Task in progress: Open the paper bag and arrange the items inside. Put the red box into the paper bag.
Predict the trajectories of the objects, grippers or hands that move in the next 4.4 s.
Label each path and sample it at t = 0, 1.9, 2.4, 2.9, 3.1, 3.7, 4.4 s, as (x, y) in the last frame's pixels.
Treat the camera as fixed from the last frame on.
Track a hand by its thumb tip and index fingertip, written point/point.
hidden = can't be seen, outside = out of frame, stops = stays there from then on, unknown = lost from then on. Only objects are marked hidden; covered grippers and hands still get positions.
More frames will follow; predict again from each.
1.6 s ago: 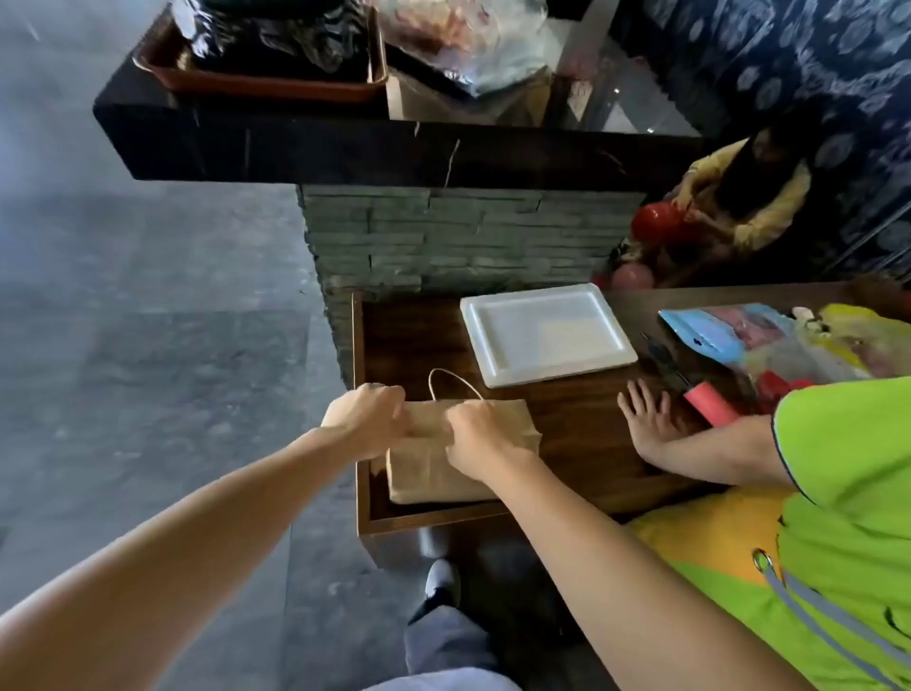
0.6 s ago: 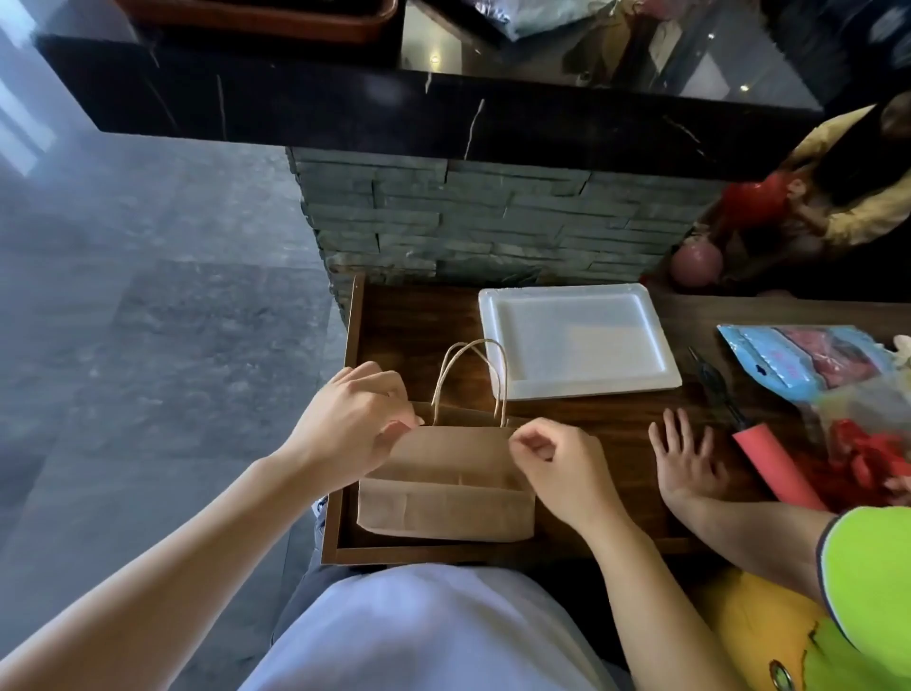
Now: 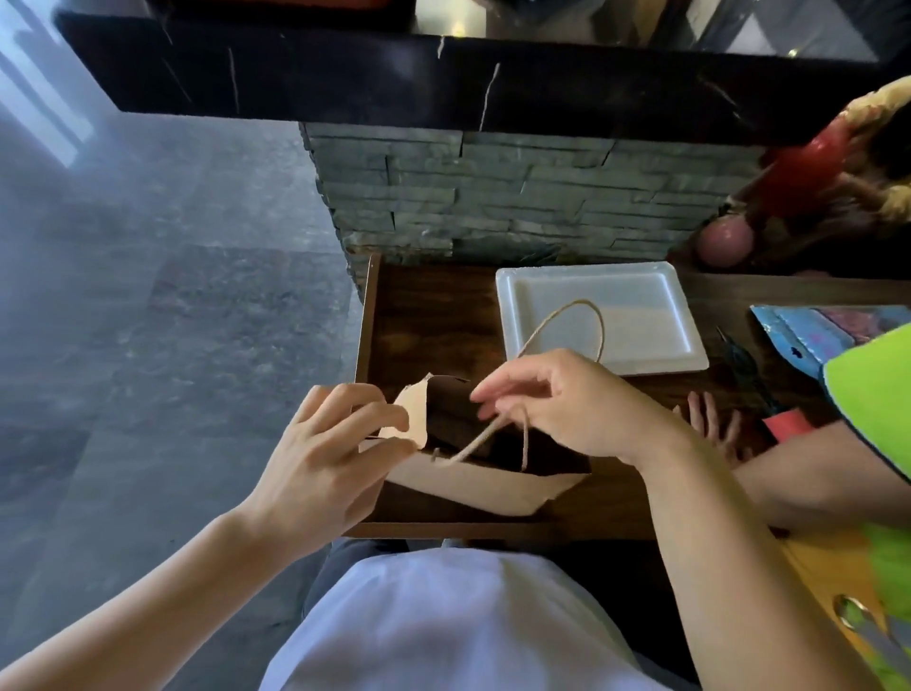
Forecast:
brown paper bag: (477, 456) hidden hidden (480, 463) (500, 490) (502, 499) (493, 496)
red box: hidden hidden hidden (465, 497) (480, 513) (474, 521) (465, 494)

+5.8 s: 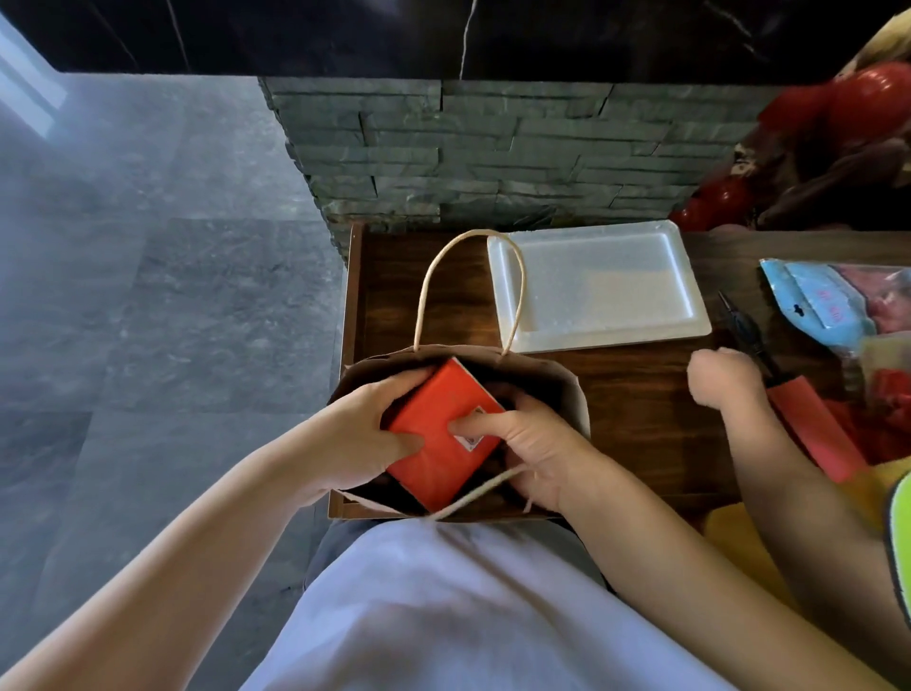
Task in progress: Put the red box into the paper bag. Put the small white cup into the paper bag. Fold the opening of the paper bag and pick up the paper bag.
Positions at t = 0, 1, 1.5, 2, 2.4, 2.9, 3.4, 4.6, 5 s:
brown paper bag: (461, 432) (461, 432) (461, 432) (461, 432) (461, 432) (446, 433) (450, 453) (466, 432) (466, 437)
red box: (444, 432) hidden hidden (428, 461) (428, 450) hidden hidden hidden hidden
left hand: (419, 435)/(441, 360) (453, 471)/(446, 470) unknown
right hand: (440, 435)/(451, 391) (483, 464)/(487, 467) unknown

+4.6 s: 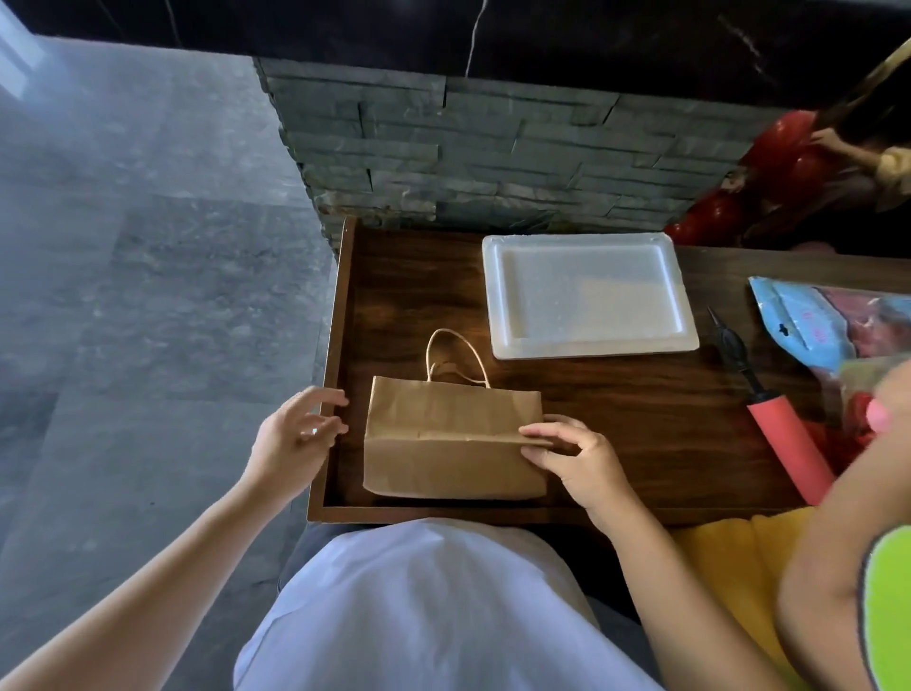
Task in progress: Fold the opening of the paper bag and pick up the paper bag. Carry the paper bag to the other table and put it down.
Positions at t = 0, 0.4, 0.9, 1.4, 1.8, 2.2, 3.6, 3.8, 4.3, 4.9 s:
brown paper bag: (454, 440) (454, 445) (452, 438) (341, 440) outside outside hidden hidden hidden hidden
left hand: (341, 420)/(355, 404) (385, 453)/(398, 427) (385, 431)/(410, 415) (242, 462)/(264, 435) outside unknown
right hand: (519, 450)/(519, 429) (497, 457)/(502, 434) (509, 444)/(505, 425) (422, 417)/(408, 403) outside outside unknown

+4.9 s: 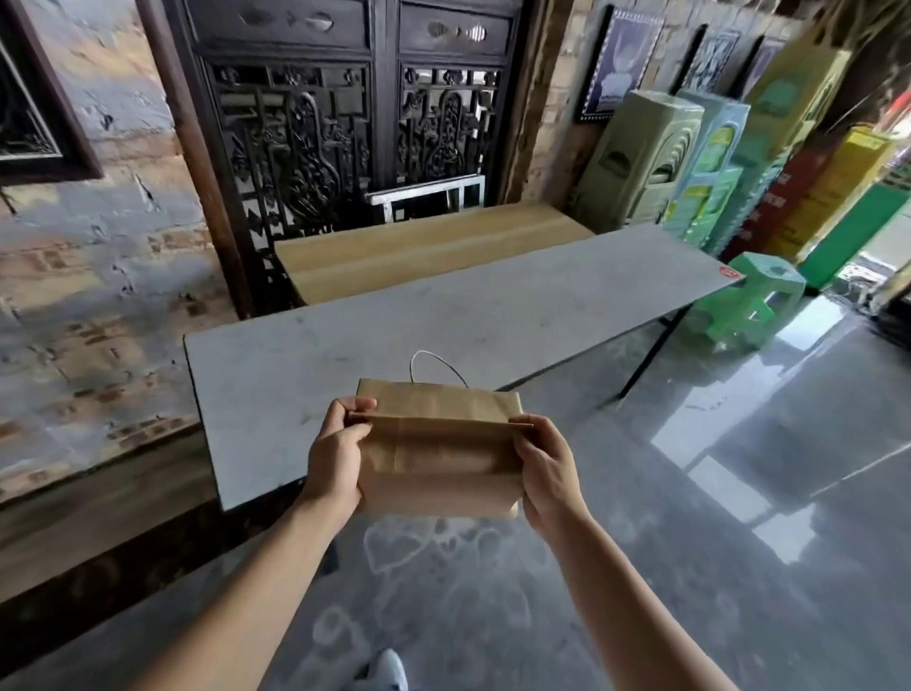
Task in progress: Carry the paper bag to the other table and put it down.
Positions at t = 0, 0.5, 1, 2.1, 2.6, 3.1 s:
brown paper bag: (438, 447) (429, 326) (517, 259) (534, 262) (530, 281) (537, 280)
left hand: (365, 428)/(373, 406) (372, 322)/(378, 302) (480, 258)/(484, 245) (515, 260)/(515, 257) (510, 288)/(510, 274) (506, 291)/(510, 274)
right hand: (515, 437)/(503, 426) (481, 309)/(473, 301) (549, 247)/(541, 241) (553, 257)/(551, 255) (554, 276)/(551, 274) (572, 273)/(560, 268)

